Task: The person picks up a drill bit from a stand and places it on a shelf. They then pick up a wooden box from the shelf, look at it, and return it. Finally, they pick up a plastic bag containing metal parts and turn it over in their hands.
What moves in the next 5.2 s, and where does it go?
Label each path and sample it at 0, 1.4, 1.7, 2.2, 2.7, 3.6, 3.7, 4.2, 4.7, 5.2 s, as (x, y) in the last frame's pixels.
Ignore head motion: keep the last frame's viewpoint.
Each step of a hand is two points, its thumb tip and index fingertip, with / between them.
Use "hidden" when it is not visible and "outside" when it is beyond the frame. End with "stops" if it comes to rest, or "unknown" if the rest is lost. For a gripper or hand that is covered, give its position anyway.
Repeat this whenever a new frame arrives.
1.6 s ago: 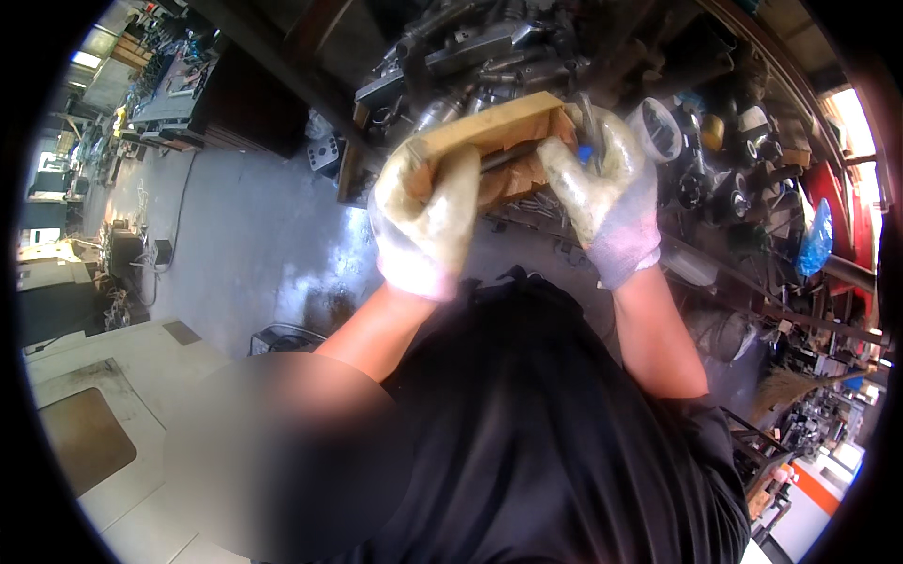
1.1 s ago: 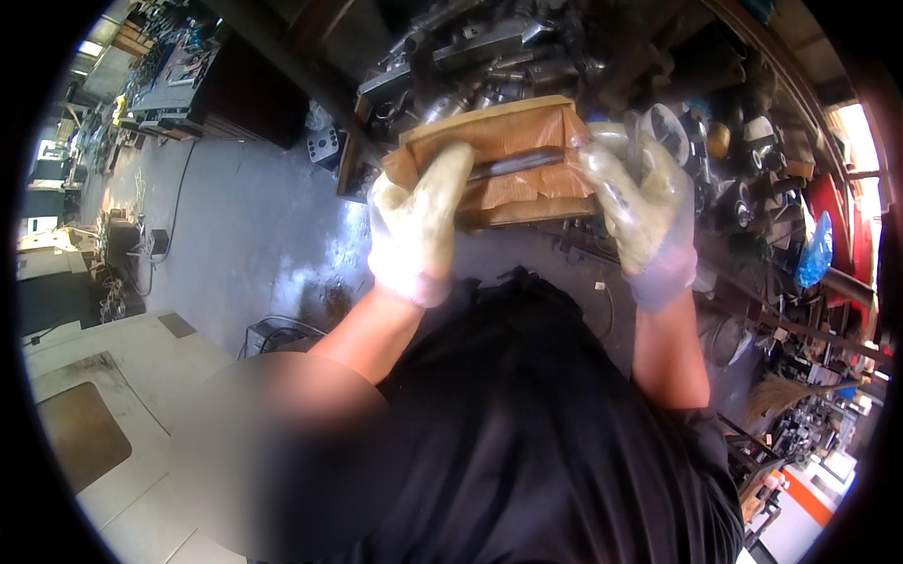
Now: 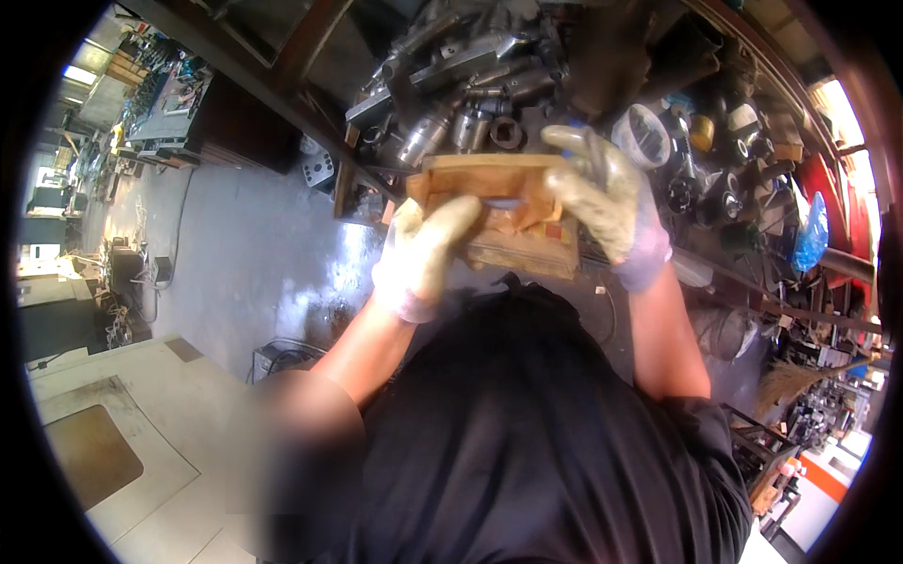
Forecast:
small worn tan box with brown paper lining: (497, 211) (501, 188) (536, 185) (577, 204) hidden hidden hidden hidden hidden hidden
short steel drill bit: (595, 155) hidden hidden hidden (721, 258) (725, 284) (725, 293) (763, 283) (792, 284) (789, 284)
left hand: (475, 206)/(481, 185) (421, 165)/(418, 135) (544, 232)/(500, 136) (601, 254)/(626, 161) unknown
right hand: (556, 174)/(557, 142) (580, 214)/(592, 163) (589, 209)/(602, 161) (667, 213)/(642, 175) (717, 247)/(691, 232) (722, 282)/(708, 264) (721, 288)/(710, 270) (761, 285)/(748, 274) (791, 281)/(779, 278) (779, 276)/(767, 269)

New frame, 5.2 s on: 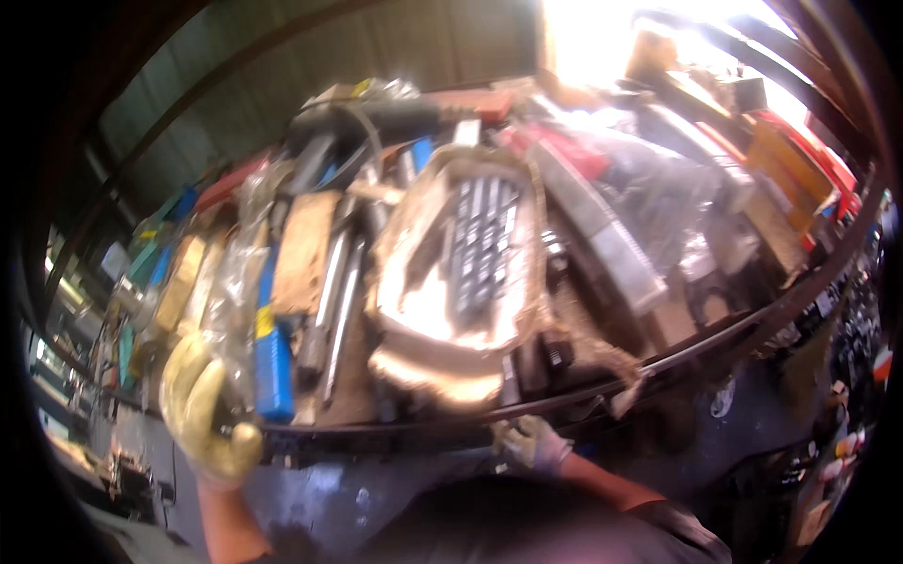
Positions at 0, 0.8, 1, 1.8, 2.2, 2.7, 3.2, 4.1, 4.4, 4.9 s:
short steel drill bit: (529, 426) (535, 424) (542, 424) (547, 419) (555, 424) (572, 422) (566, 436) (761, 398) (816, 411) (606, 337)
left hand: (251, 429)/(215, 361) (384, 383)/(436, 267) (423, 367)/(487, 283) (424, 334)/(412, 309) (445, 317)/(445, 302) (505, 316)/(529, 294) (364, 378)/(352, 297) (280, 404)/(261, 347) (308, 460)/(264, 386) (194, 428)/(165, 377)
right hand: (497, 431)/(488, 429) (523, 428)/(510, 428) (531, 429)/(519, 430) (539, 424)/(526, 426) (556, 424)/(541, 420) (560, 426)/(547, 424) (554, 439)/(541, 439) (738, 389)/(720, 366) (766, 399)/(767, 333) (588, 358)/(575, 272)

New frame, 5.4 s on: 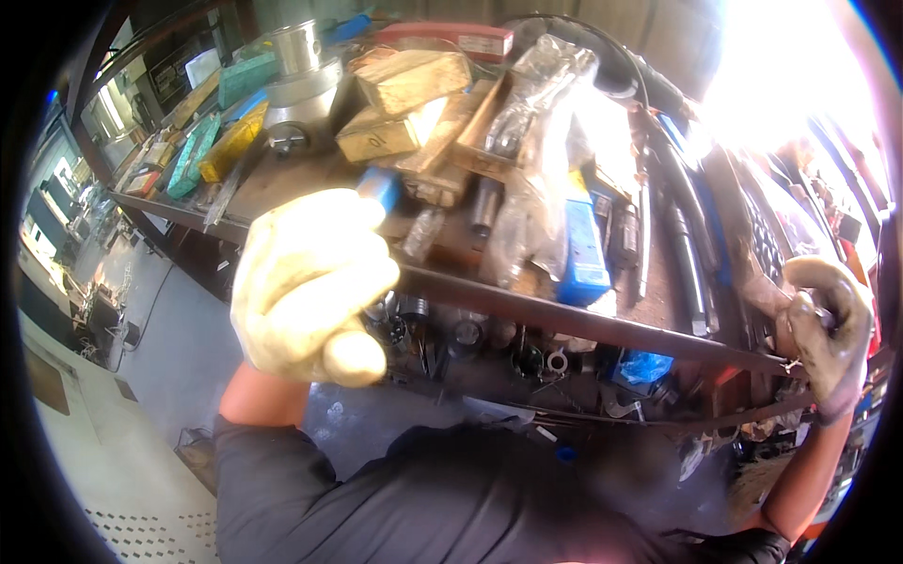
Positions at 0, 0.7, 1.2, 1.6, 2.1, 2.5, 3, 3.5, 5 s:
short steel drill bit: (818, 316) (639, 181) hidden hidden hidden hidden hidden (583, 343) (538, 133)
clear plastic bag of drill bits: (539, 190) (567, 168) (606, 140) (621, 110) (641, 123) (636, 137) (598, 161) (525, 196) (411, 196)
left hand: (390, 369)/(374, 255) (379, 416)/(385, 281) (370, 407)/(382, 284) (379, 400)/(381, 286) (367, 388)/(379, 285) (386, 377)/(380, 283) (405, 382)/(387, 286) (439, 255)/(481, 102) (352, 222)/(367, 134)
right hand: (791, 303)/(795, 267) (642, 153)/(608, 117) (688, 129)/(663, 88) (693, 108)/(678, 74) (706, 118)/(698, 89) (770, 136)/(741, 115) (689, 215)/(648, 175) (621, 316)/(565, 266) (557, 181)/(549, 150)

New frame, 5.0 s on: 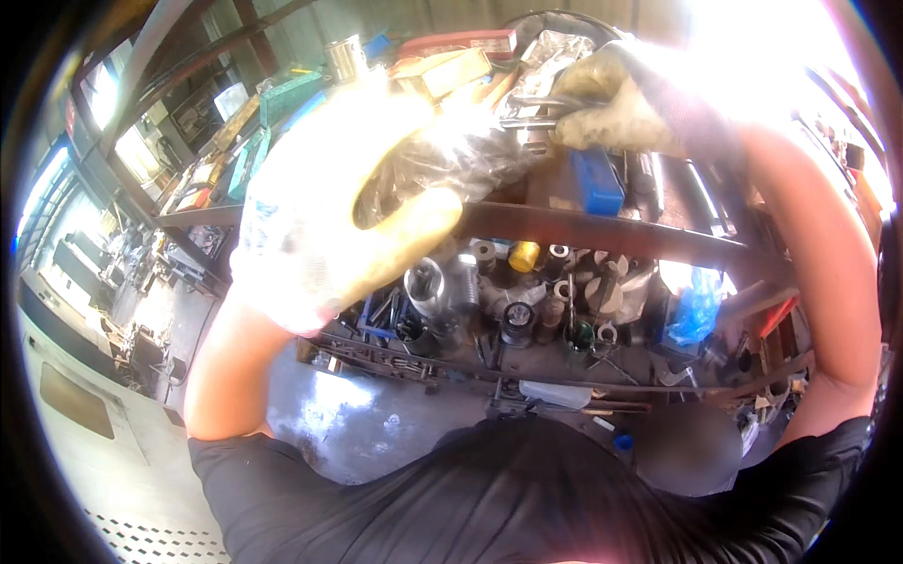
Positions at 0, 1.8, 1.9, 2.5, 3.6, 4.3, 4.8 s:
short steel drill bit: (543, 102) (513, 148) (514, 148) (522, 133) (657, 154) (647, 172) (648, 171)
clear plastic bag of drill bits: (451, 158) (441, 177) (441, 177) (434, 179) (423, 194) stops
long steel twist drill bit: hidden hidden hidden hidden (548, 149) (556, 169) (558, 170)
left hand: (407, 182)/(410, 113) (382, 180)/(407, 155) (382, 181)/(408, 156) (395, 195)/(413, 158) stops
right hand: (566, 134)/(556, 116) (560, 176)/(533, 129) (558, 177)/(533, 131) (546, 162)/(534, 146) (659, 167)/(635, 125) (647, 190)/(629, 154) (652, 189)/(626, 151)

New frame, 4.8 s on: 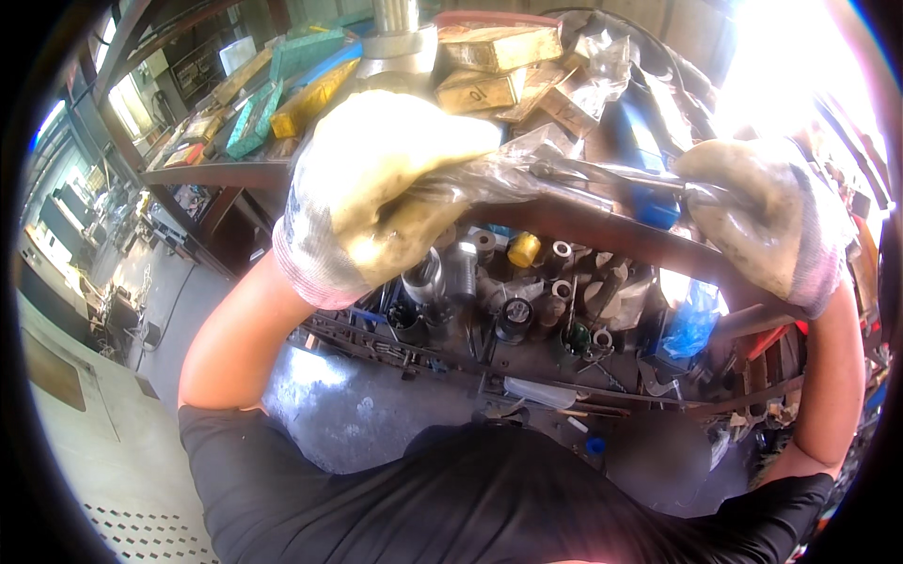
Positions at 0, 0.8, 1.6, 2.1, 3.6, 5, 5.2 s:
short steel drill bit: (708, 195) (629, 168) (717, 112) (532, 310) (536, 281) (590, 315) (587, 316)
clear plastic bag of drill bits: (487, 178) (484, 175) (440, 226) (451, 329) (414, 376) (414, 410) (415, 412)
long steel twist drill bit: (621, 175) (562, 165) hidden hidden (456, 337) (509, 357) (506, 359)
left hand: (448, 178)/(485, 139) (441, 179)/(481, 132) (444, 265)/(422, 169) (442, 358)/(453, 322) (393, 379)/(424, 369) (390, 412)/(421, 400) (389, 414)/(421, 395)
right hand: (710, 213)/(689, 170) (643, 193)/(629, 161) (681, 192)/(645, 165) (477, 360)/(488, 314) (493, 300)/(478, 298) (585, 318)/(515, 304) (583, 318)/(511, 310)

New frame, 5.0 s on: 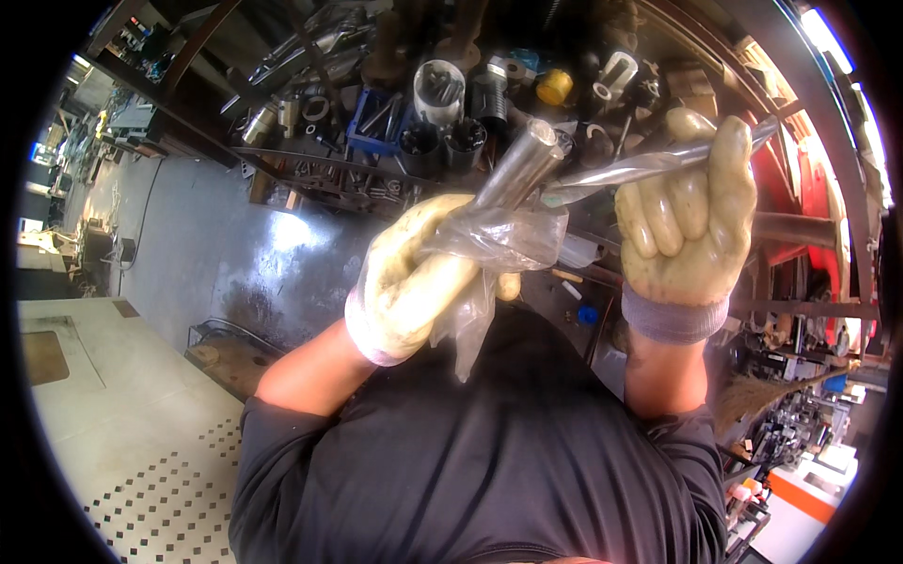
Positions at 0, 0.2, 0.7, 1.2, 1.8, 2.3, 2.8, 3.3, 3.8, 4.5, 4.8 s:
short steel drill bit: (762, 133) (762, 133) (757, 125) (763, 129) (728, 109) (624, 114) (628, 129) (621, 127) (616, 130) (780, 70) (782, 76)
clear plastic bag of drill bits: (497, 240) (498, 242) (501, 244) (506, 249) (511, 235) (509, 192) (514, 195) (540, 213) (534, 203) (535, 211) (540, 217)
long steel twist drill bit: (642, 166) (641, 167) (638, 170) (643, 176) (607, 182) (566, 155) (573, 163) hidden hidden (598, 184) (603, 190)
long steel twist drill bit: hidden hidden hidden hidden hidden (523, 139) (535, 142) (571, 181) (571, 170) (661, 124) (662, 134)
left hand: (470, 242)/(494, 228) (470, 244)/(494, 220) (474, 243)/(497, 219) (481, 247)/(500, 214) (493, 231)/(511, 216) (499, 205)/(522, 199) (510, 211)/(525, 195) (527, 240)/(542, 204) (526, 225)/(547, 178) (521, 225)/(539, 185) (522, 232)/(541, 194)
right hand: (738, 139)/(678, 92) (736, 137)/(678, 96) (734, 130)/(674, 97) (742, 129)/(679, 97) (687, 110)/(627, 114) (578, 143)/(558, 117) (588, 162)/(560, 141) (583, 163)/(576, 144) (591, 156)/(595, 123) (746, 79)/(698, 70) (751, 84)/(697, 74)

